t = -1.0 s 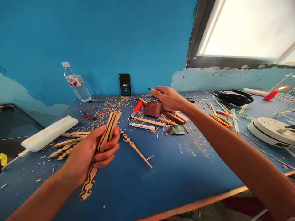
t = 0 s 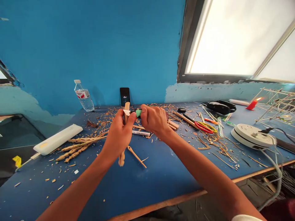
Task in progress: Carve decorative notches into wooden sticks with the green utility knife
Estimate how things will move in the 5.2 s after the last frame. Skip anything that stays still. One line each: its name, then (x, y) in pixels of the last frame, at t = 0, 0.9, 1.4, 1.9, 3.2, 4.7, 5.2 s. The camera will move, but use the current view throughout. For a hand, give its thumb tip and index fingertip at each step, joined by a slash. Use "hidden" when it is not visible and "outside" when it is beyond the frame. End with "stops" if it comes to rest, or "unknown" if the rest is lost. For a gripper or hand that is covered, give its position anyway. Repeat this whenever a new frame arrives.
green and black utility knife: (139, 114) (157, 90) (164, 76) (170, 71) (138, 91) (145, 100) (140, 103)
flat wooden stick with black marker pattern: (122, 138) (123, 106) (145, 85) (149, 80) (126, 75) (121, 97) (122, 97)
right hand: (142, 109)/(142, 115) (150, 81)/(148, 94) (144, 83)/(141, 71) (148, 76)/(146, 55) (137, 85)/(145, 101) (142, 104)/(146, 101) (138, 105)/(140, 102)

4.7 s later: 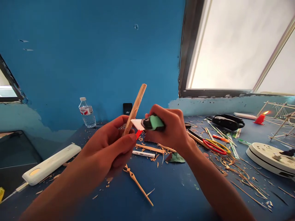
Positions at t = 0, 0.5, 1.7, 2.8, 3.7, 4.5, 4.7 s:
green and black utility knife: (154, 123) (147, 124) (153, 109) (174, 110) (158, 123) (142, 109) (155, 99)
flat wooden stick with black marker pattern: (130, 125) (129, 121) (139, 128) (141, 144) (137, 131) hidden hidden
left hand: (140, 133)/(136, 126) (141, 123)/(136, 129) (144, 111)/(145, 120) (145, 123)/(155, 128) (152, 122)/(143, 136) unknown
right hand: (150, 127)/(155, 124) (144, 126)/(147, 122) (151, 109)/(152, 110) (161, 114)/(170, 120) (153, 124)/(159, 122) (139, 108)/(142, 104) (151, 101)/(155, 99)

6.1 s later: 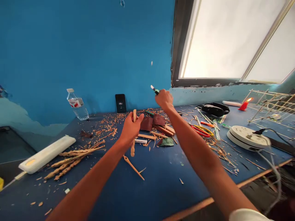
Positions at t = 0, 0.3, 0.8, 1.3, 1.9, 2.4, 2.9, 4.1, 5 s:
green and black utility knife: (158, 93) (157, 106) (153, 139) (161, 163) (148, 155) (147, 160) (137, 126) (141, 117) (135, 116)
flat wooden stick with black marker pattern: (134, 133) (129, 139) (123, 167) (114, 181) (122, 172) (128, 163) hidden (121, 118) (122, 126)
left hand: (142, 113)/(142, 113) (131, 118)/(134, 122) (128, 142)/(129, 146) (119, 160)/(125, 163) (131, 159)/(128, 160) (137, 155)/(135, 158) unknown
right hand: (152, 100)/(156, 98) (151, 108)/(155, 112) (148, 146)/(149, 139) (159, 167)/(153, 151) (151, 162)/(143, 151) (152, 158)/(148, 157) (143, 128)/(142, 126) (142, 120)/(143, 116) (140, 120)/(140, 117)

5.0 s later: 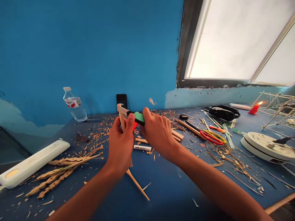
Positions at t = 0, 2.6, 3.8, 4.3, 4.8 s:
green and black utility knife: (139, 118) (146, 112) (152, 105) (150, 107) (146, 105)
flat wooden stick with black marker pattern: (125, 132) (120, 123) (127, 125) (128, 126) (128, 128)
left hand: (136, 112)/(131, 125) (136, 104)/(130, 107) (143, 108)/(136, 115) (141, 105)/(134, 119) (140, 109)/(135, 122)
right hand: (146, 123)/(145, 120) (151, 116)/(152, 111) (155, 110)/(156, 107) (156, 111)/(155, 108) (157, 107)/(156, 106)

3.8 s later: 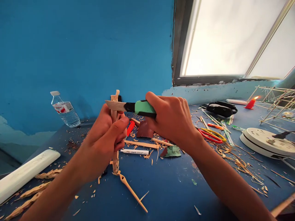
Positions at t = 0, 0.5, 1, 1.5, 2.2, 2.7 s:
green and black utility knife: (144, 108) (143, 110) (139, 107) (164, 101) (140, 113) (145, 101)
flat wooden stick with black marker pattern: (115, 134) (115, 135) (118, 135) (127, 141) (114, 143) (129, 147)
left hand: (132, 113)/(126, 120) (130, 109)/(124, 125) (132, 112)/(127, 128) (134, 112)/(130, 118) (134, 108)/(123, 122) (140, 115)/(131, 129)
right hand: (148, 113)/(149, 110) (149, 114)/(148, 110) (151, 109)/(150, 108) (160, 105)/(166, 106) (143, 116)/(146, 112) (153, 110)/(151, 107)

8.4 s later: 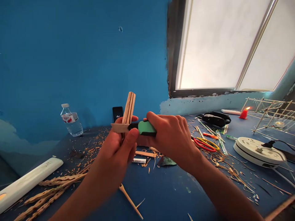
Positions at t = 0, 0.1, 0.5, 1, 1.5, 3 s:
green and black utility knife: (146, 128) (143, 126) (142, 117) (145, 123) (142, 123) (139, 123)
left hand: (140, 126)/(136, 122) (139, 123)/(137, 128) (134, 120)/(136, 122) (137, 128)/(134, 116) (133, 119)/(131, 125) (134, 120)/(128, 131)
right hand: (148, 131)/(153, 129) (149, 128)/(150, 127) (148, 122)/(148, 120) (146, 128)/(151, 126) (144, 127)/(145, 124) (141, 125)/(144, 123)

